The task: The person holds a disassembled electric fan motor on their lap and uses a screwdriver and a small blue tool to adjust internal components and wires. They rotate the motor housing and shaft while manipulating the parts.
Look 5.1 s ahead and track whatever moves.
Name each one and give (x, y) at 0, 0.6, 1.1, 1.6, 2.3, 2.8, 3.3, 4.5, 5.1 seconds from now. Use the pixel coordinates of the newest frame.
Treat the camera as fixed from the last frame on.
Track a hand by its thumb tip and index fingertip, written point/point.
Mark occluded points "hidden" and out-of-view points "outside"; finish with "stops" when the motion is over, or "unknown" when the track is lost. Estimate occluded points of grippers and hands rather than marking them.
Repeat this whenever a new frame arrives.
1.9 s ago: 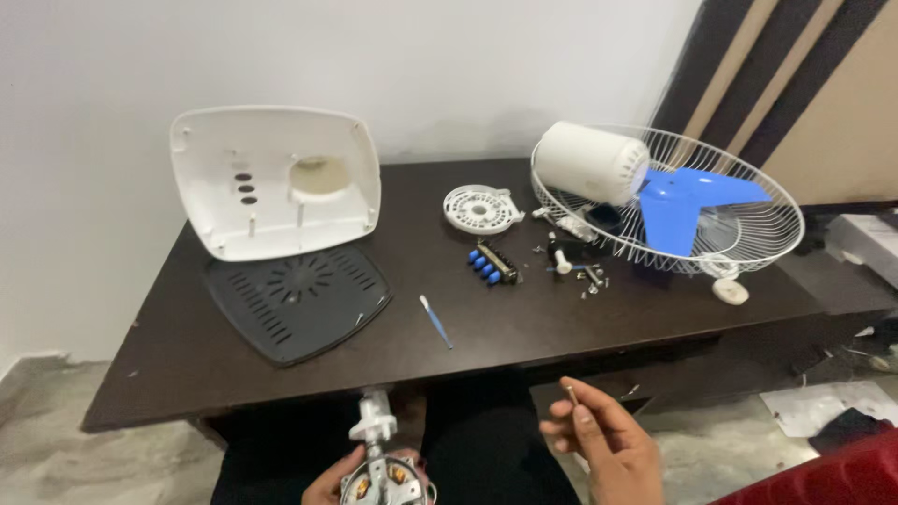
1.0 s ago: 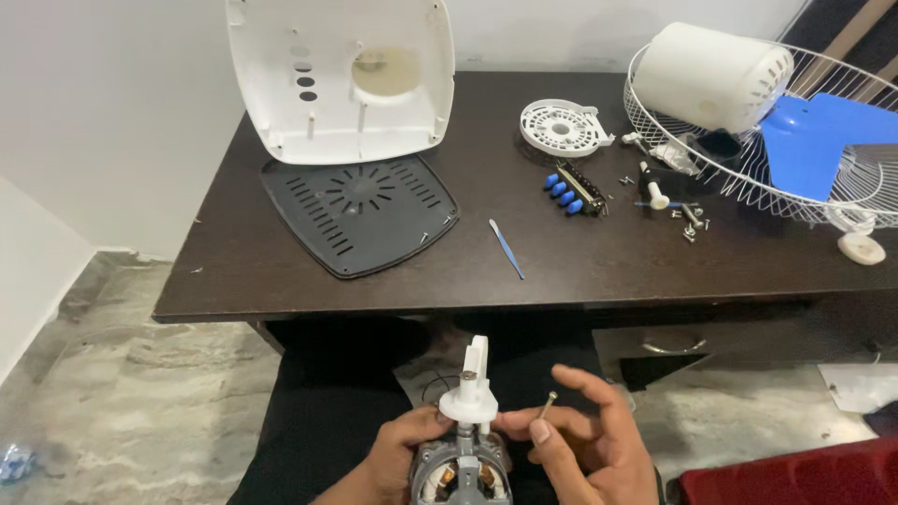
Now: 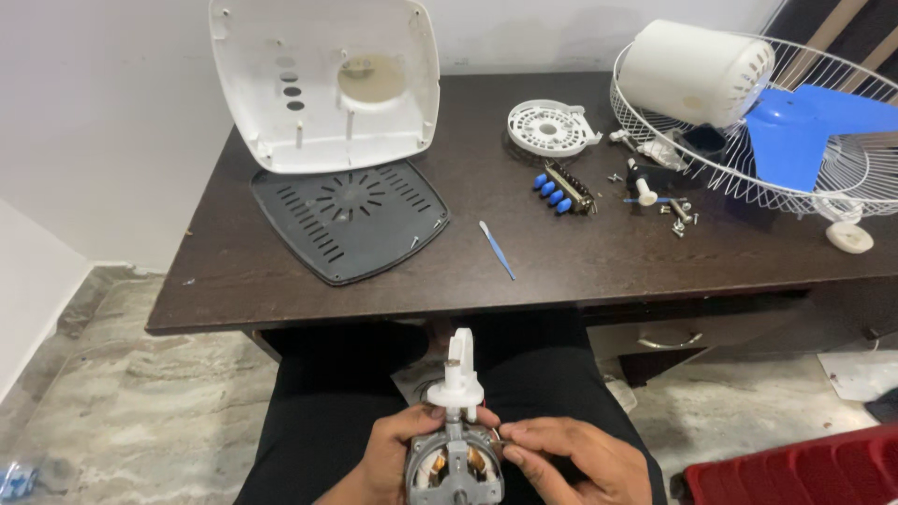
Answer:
fan motor with white bracket: (455, 457) (459, 450) (455, 453) (456, 452) (459, 387) (455, 422) (451, 463) (458, 451) (460, 450)
left hand: (441, 404)/(489, 413) (447, 398)/(490, 412) (439, 406)/(489, 413) (436, 409)/(488, 411) (442, 387)/(487, 386) unknown
right hand: (513, 449)/(518, 431) (512, 446)/(517, 430) (509, 448)/(510, 434) (513, 441)/(511, 425) (496, 420)/(490, 411) (513, 411)/(511, 401) (496, 458)/(488, 443) (508, 460)/(511, 449) (497, 453)/(520, 450)

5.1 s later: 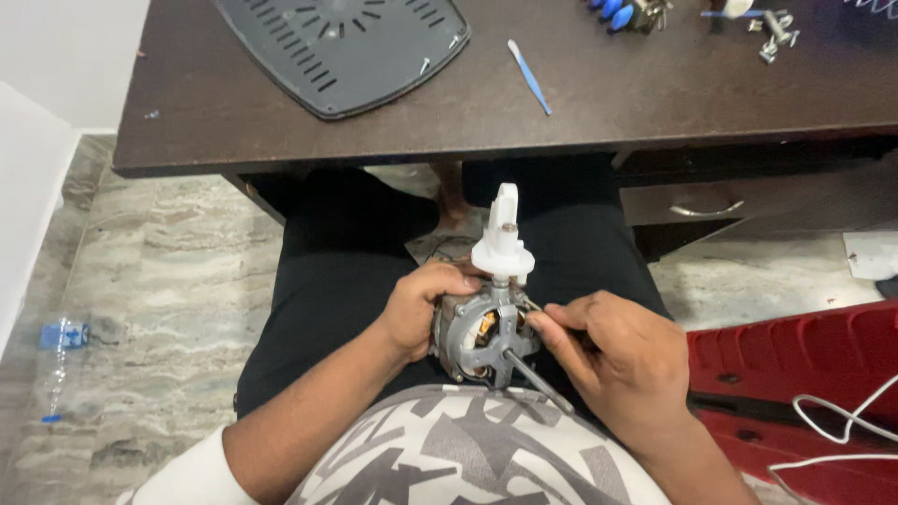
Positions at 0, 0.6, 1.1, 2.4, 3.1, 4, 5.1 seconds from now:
fan motor with white bracket: (487, 323) (497, 333) (503, 337) (499, 336) (499, 341) (505, 336) (504, 333)
long metal screw: (533, 304) (549, 320) (553, 323) (550, 319) (557, 330) (563, 328) (554, 318)
left hand: (466, 283)/(510, 284) (475, 305)/(495, 296) (488, 305)/(524, 300) (484, 301)/(498, 324) (487, 311)/(517, 308) (492, 314)/(524, 299) (492, 312)/(524, 295)
right hand: (533, 324)/(560, 321) (565, 351)/(571, 325) (565, 336)/(585, 343) (570, 352)/(569, 325) (563, 353)/(571, 325) (566, 352)/(571, 325) (558, 335)/(570, 325)

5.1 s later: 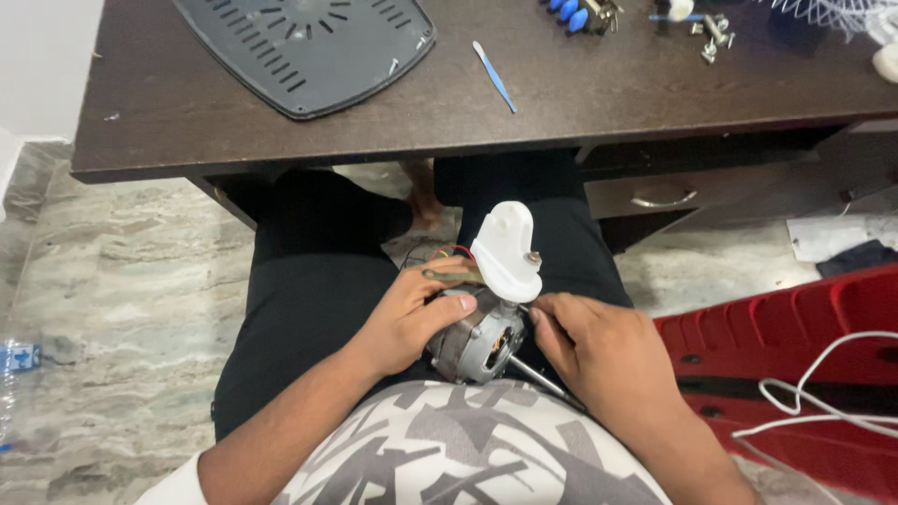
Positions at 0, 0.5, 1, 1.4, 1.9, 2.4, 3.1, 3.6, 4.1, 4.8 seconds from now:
long metal screw: (528, 309) (528, 318) (527, 314) (533, 319) (533, 319) (535, 321) (533, 311) (529, 311) (531, 314) (532, 326)
right hand: (532, 324)/(543, 314) (536, 336)/(546, 320) (534, 332)/(547, 322) (544, 340)/(553, 324) (539, 331)/(564, 338) (547, 343)/(559, 332) (544, 327)/(560, 325) (538, 332)/(545, 318) (538, 331)/(549, 313) (540, 345)/(552, 328)

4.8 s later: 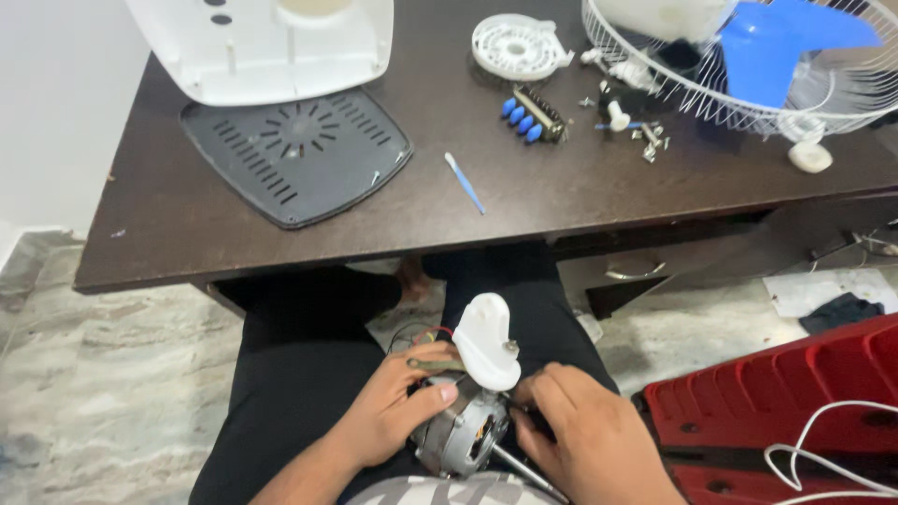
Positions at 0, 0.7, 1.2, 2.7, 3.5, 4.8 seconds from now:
fan motor with white bracket: (463, 417) (468, 412) (474, 409) (471, 403) stops
right hand: (520, 419)/(528, 402) (526, 415)/(527, 391) (531, 416)/(529, 386) (522, 398)/(533, 389) (516, 401)/(532, 389) (519, 407)/(525, 388)

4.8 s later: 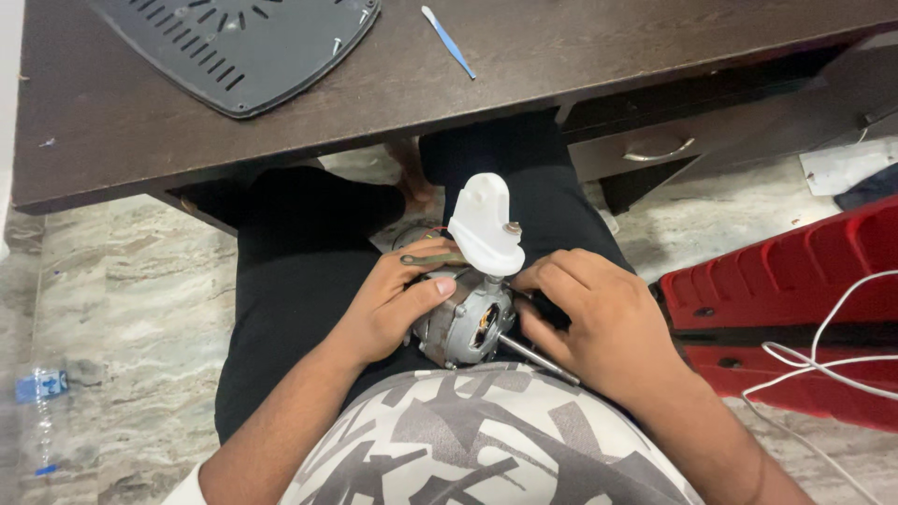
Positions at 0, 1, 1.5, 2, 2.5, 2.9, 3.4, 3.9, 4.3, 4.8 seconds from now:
fan motor with white bracket: (463, 304) (460, 305) (460, 306) (458, 306) (457, 310) (462, 312) (463, 317) (466, 314) (462, 320) (466, 323)
left hand: (445, 290)/(478, 265) (443, 290)/(476, 265) (443, 288)/(477, 263) (441, 288)/(473, 261) (440, 291)/(475, 262) (445, 294)/(478, 268) (447, 297)/(469, 272) (442, 296)/(453, 260) (449, 301)/(485, 280) (452, 302)/(488, 281)
right hand: (522, 310)/(528, 288) (520, 298)/(529, 290) (518, 293)/(525, 281) (512, 292)/(532, 297) (515, 304)/(523, 291) (521, 308)/(523, 283) (524, 311)/(528, 292) (524, 314)/(534, 297) (525, 306)/(531, 293) (524, 318)/(534, 298)

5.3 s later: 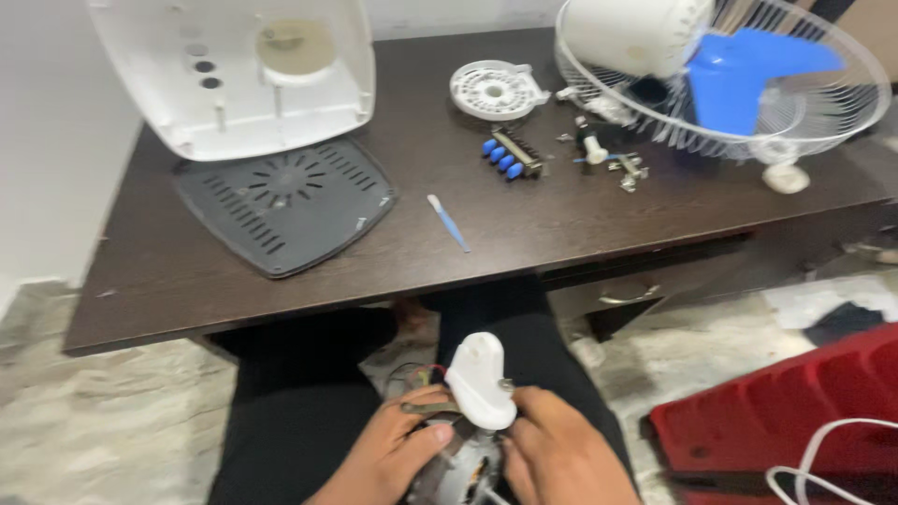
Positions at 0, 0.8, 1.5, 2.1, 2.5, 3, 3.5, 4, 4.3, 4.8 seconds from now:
fan motor with white bracket: (457, 452) (430, 429) (400, 413) (404, 427) (383, 425) (412, 432) (399, 443) (400, 437) (396, 432) (408, 444)
long metal screw: (486, 421) (466, 404) (449, 394) (431, 384) (409, 384) (416, 387) (423, 390) (430, 393) (429, 393) (439, 399)
small blue tweezers-like tool: (448, 223) (448, 223) (448, 223) (448, 223) (448, 223) (448, 223) (441, 326) (428, 369) (434, 376) (442, 376)
left hand: (446, 431)/(473, 409) (409, 389)/(439, 392) (376, 381)/(396, 380) (384, 389)/(441, 386) (368, 397)/(435, 392) (385, 404)/(434, 385) (387, 397)/(443, 428) (390, 385)/(446, 419) (386, 383)/(444, 417) (398, 392)/(455, 424)
right hand: (509, 447)/(515, 432) (495, 400)/(579, 356) (538, 423)/(553, 380) (518, 383)/(577, 347) (541, 354)/(545, 333) (489, 310)/(481, 273) (496, 309)/(500, 308) (453, 349)/(453, 329) stops

